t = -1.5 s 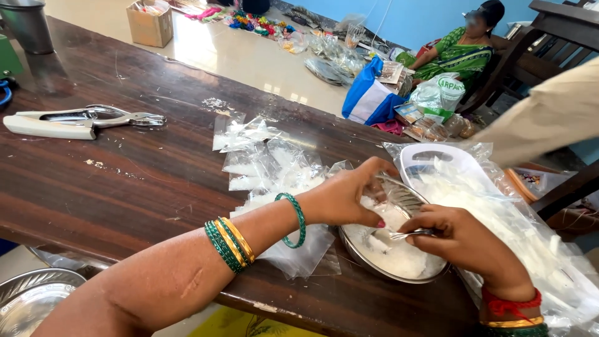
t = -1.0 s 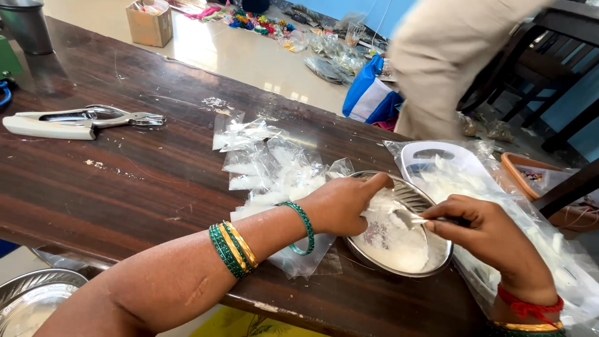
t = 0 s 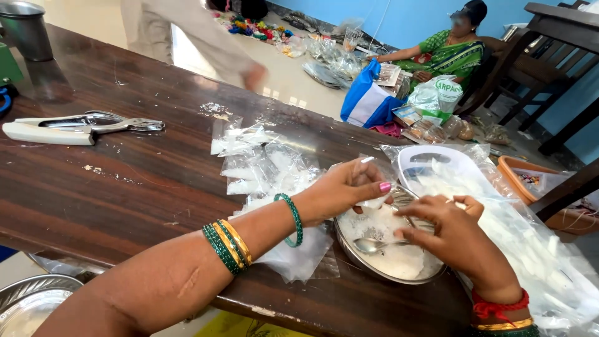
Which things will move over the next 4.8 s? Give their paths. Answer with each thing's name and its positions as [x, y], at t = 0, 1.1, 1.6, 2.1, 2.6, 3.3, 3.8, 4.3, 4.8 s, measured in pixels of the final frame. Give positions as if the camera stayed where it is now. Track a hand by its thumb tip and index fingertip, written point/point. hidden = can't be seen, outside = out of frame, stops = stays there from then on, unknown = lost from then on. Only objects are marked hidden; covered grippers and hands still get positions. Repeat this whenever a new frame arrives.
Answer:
small clear plastic pouch: [371, 183] [209, 110] [226, 141] stops
small clear plastic pouch: hidden hidden hidden [308, 250] [312, 201] [389, 228] [398, 199] [400, 208] [397, 210]
left hand: [385, 188]/[381, 187] [252, 111]/[256, 111] [275, 179]/[267, 139] [299, 244]/[302, 223] [313, 192]/[302, 191] [388, 216]/[382, 225] [393, 208]/[383, 211] [392, 200]/[393, 202] [395, 209]/[377, 211]
right hand: [399, 235]/[396, 220] [404, 205]/[403, 206] [402, 212]/[402, 211] [402, 213]/[401, 211] [400, 211]/[401, 211] [406, 222]/[406, 218] [413, 203]/[405, 200] [404, 213]/[408, 219] [398, 214]/[400, 213]

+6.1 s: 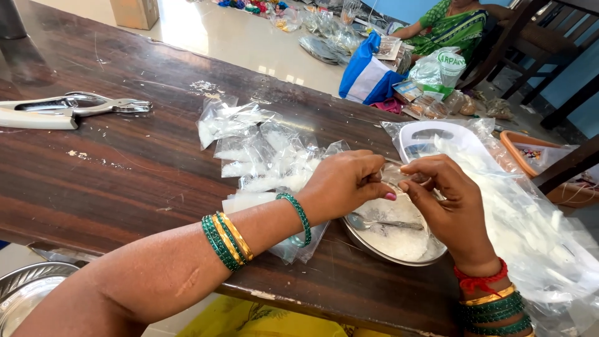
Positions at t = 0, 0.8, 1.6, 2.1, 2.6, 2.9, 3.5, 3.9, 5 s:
small metal spoon: [380, 223] [380, 223] [380, 223] [380, 223] [389, 222] [403, 193] [413, 226] [412, 232] [413, 207]
small clear plastic pouch: [393, 178] [384, 186] [385, 197] [382, 196] [381, 197] [382, 197] [385, 203] [383, 203] [381, 200]
left hand: [395, 196]/[369, 183] [381, 176]/[373, 174] [381, 217]/[423, 165] [372, 209]/[420, 148] [375, 214]/[410, 152] [380, 205]/[402, 141] [382, 207]/[404, 147] [382, 207]/[403, 148] [359, 204]/[396, 164]
right hand: [403, 186]/[406, 173] [384, 217]/[382, 210] [391, 220]/[376, 201] [443, 192]/[440, 185] [388, 232]/[387, 223] [408, 196]/[402, 191] [416, 227]/[415, 223] [406, 242]/[403, 233] [427, 212]/[420, 205]

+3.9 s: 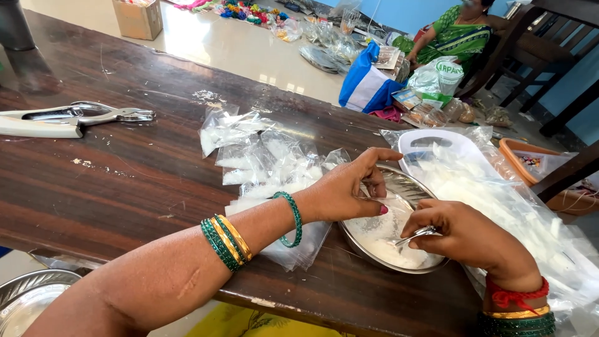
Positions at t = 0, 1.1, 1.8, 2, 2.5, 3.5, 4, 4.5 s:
small metal spoon: [412, 237] [413, 212] [403, 189] [405, 161] [386, 222] [379, 228] stops
small clear plastic pouch: [382, 208] [380, 205] [380, 192] [381, 178] [380, 171] [229, 135] [180, 127] [180, 127]
left hand: [382, 212]/[402, 154] [360, 209]/[395, 169] [374, 215]/[393, 166] [377, 201]/[388, 155] [379, 157]/[398, 165] [262, 128]/[262, 126] [247, 110]/[256, 98] [308, 242]/[302, 209]
right hand: [407, 247]/[403, 238] [427, 217]/[419, 210] [413, 196]/[410, 180] [430, 180]/[428, 169] [399, 211]/[398, 200] [424, 186]/[420, 180] [426, 183]/[424, 177] [420, 185]/[419, 180]

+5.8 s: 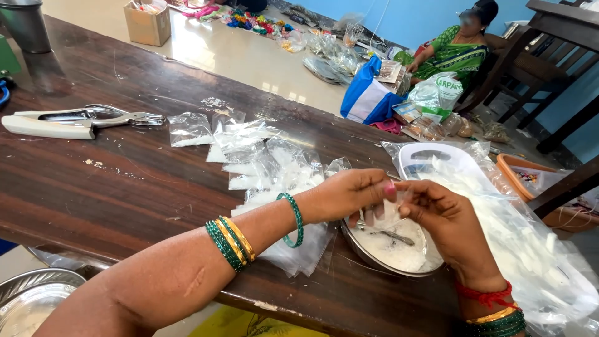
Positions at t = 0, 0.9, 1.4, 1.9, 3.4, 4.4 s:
small clear plastic pouch: [386, 211] [396, 204] [393, 200] [392, 213] [383, 191] [375, 197]
left hand: [389, 195]/[392, 203] [388, 196]/[385, 199] [394, 181]/[391, 179] [383, 204]/[381, 197] [376, 217]/[413, 169] [376, 212]/[393, 157]
right hand: [403, 210]/[397, 191] [407, 199]/[407, 203] [396, 214]/[413, 216] [397, 214]/[407, 209] [380, 225]/[366, 197] [382, 239]/[383, 229]

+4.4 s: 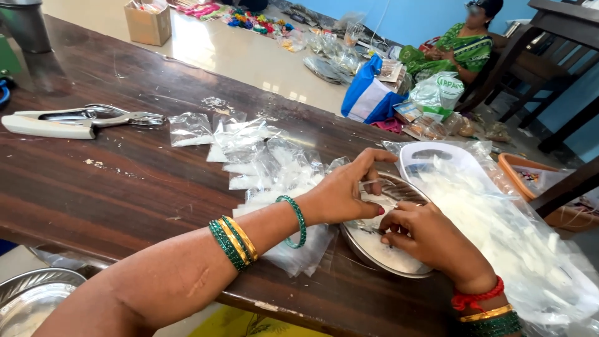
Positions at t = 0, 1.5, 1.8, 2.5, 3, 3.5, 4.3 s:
small metal spoon: [386, 230] [399, 238] [404, 233] [409, 214] [413, 210] [413, 209] [402, 192]
small clear plastic pouch: [374, 197] [375, 201] [377, 203] [382, 208] [383, 209] [384, 208] [382, 197]
left hand: [376, 212]/[392, 157] [369, 208]/[393, 163] [361, 207]/[389, 165] [355, 216]/[393, 179] [357, 216]/[393, 178] [360, 222]/[388, 175] [368, 220]/[395, 173]
right hand: [382, 238]/[382, 228] [409, 246]/[400, 240] [417, 238]/[408, 233] [425, 222]/[414, 213] [429, 217]/[422, 212] [435, 217]/[428, 211] [409, 198]/[409, 187]

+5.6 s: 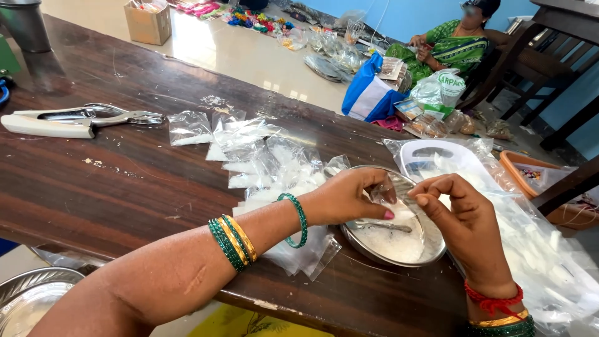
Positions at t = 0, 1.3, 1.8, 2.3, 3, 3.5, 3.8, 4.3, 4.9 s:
small clear plastic pouch: [384, 201] [219, 114] stops
small clear plastic pouch: hidden [312, 253] [319, 221] [388, 217] [389, 214] [388, 211] [388, 204] [402, 205] [391, 215]
left hand: [392, 216]/[390, 199] [312, 261]/[303, 233] [318, 218]/[316, 220] [384, 214]/[375, 223] [388, 201]/[378, 202] [388, 200]/[376, 202] [389, 187]/[379, 199] [393, 194]/[376, 195] [387, 212]/[382, 207]
right hand: [422, 198]/[424, 200] [439, 184]/[471, 148] [428, 190]/[437, 165] [396, 226]/[393, 186] [403, 205]/[401, 198] [397, 206]/[400, 217] [397, 203]/[397, 205] [410, 200]/[413, 202] [398, 218]/[403, 217]

